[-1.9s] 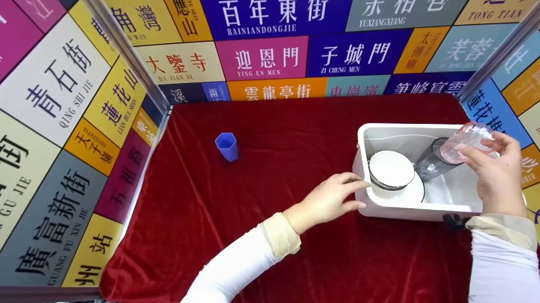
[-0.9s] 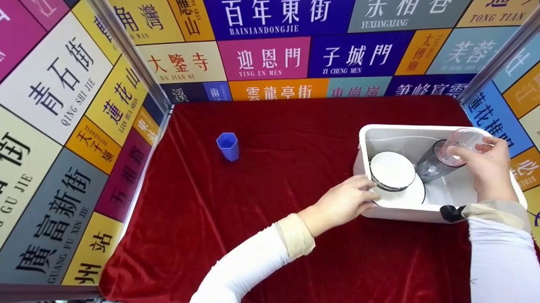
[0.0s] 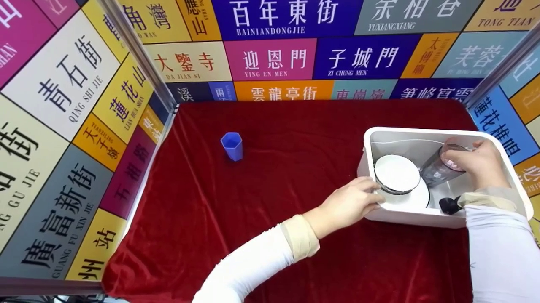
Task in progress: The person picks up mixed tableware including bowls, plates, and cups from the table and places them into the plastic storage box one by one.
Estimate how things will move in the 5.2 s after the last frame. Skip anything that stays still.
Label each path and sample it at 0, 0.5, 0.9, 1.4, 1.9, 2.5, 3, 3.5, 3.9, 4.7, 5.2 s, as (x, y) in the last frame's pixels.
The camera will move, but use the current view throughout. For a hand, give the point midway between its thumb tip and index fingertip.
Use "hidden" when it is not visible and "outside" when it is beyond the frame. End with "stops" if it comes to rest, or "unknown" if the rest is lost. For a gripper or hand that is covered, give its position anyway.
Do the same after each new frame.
pink transparent cup: (450, 160) (445, 164) (444, 164) (443, 164) (443, 163) (442, 164) (442, 165) (440, 165) (445, 164) stops
left hand: (385, 200) (385, 200) (386, 201) (386, 202) (386, 202) (386, 200) (386, 199) (384, 199) (380, 198) (371, 191) (356, 185)
right hand: (465, 144) (455, 154) (459, 152) (451, 158) (450, 157) unknown

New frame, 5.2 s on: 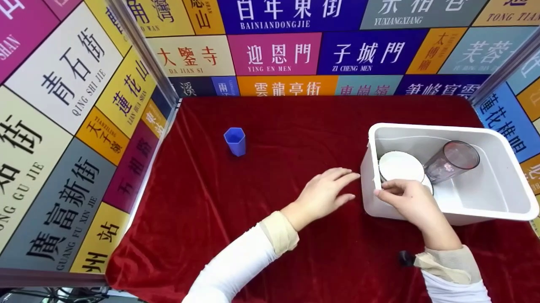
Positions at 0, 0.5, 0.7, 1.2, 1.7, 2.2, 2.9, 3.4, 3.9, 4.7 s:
left hand: (360, 181) (335, 168) (321, 163) (294, 150) (274, 142) (255, 135) (245, 131) (240, 132) (242, 133) (253, 133)

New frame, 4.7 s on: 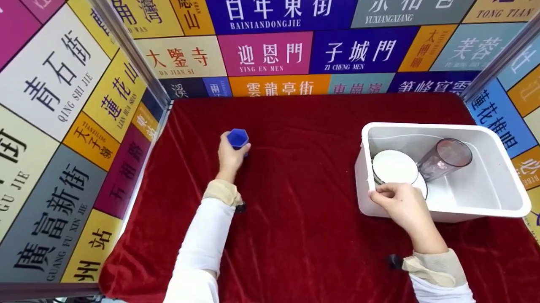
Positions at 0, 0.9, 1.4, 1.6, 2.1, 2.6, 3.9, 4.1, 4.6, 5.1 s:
blue hexagonal cup: (238, 141) (258, 142) (275, 146) (284, 147) (302, 155) (321, 161) (352, 176) (357, 179) (360, 181) (365, 184)
left hand: (245, 135) (266, 137) (284, 141) (292, 143) (310, 152) (330, 159) (361, 174) (366, 177) (369, 179) (370, 180)
right hand: (375, 188) (374, 188) (376, 188) (375, 189) (376, 188) (375, 187) (369, 178) (366, 180) (364, 183) (369, 185)

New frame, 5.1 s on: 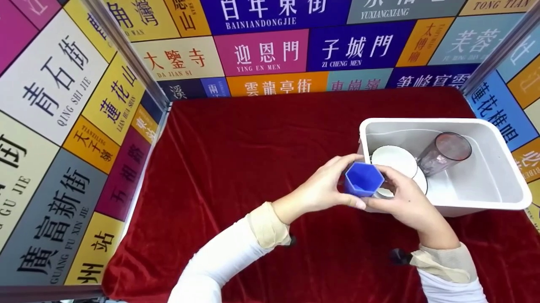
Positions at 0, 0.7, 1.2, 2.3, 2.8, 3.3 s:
blue hexagonal cup: (363, 180) (400, 172) (423, 164) (466, 132) (463, 131) (461, 135)
left hand: (368, 176) (377, 187) (387, 199) (377, 191) stops
right hand: (367, 181) (405, 170) (428, 163) (476, 124) (477, 121) (473, 127)

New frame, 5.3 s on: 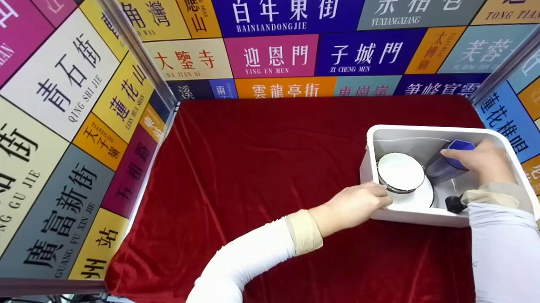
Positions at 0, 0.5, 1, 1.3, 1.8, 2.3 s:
left hand: (384, 199) (390, 198) (372, 182) (361, 178) (331, 168) unknown

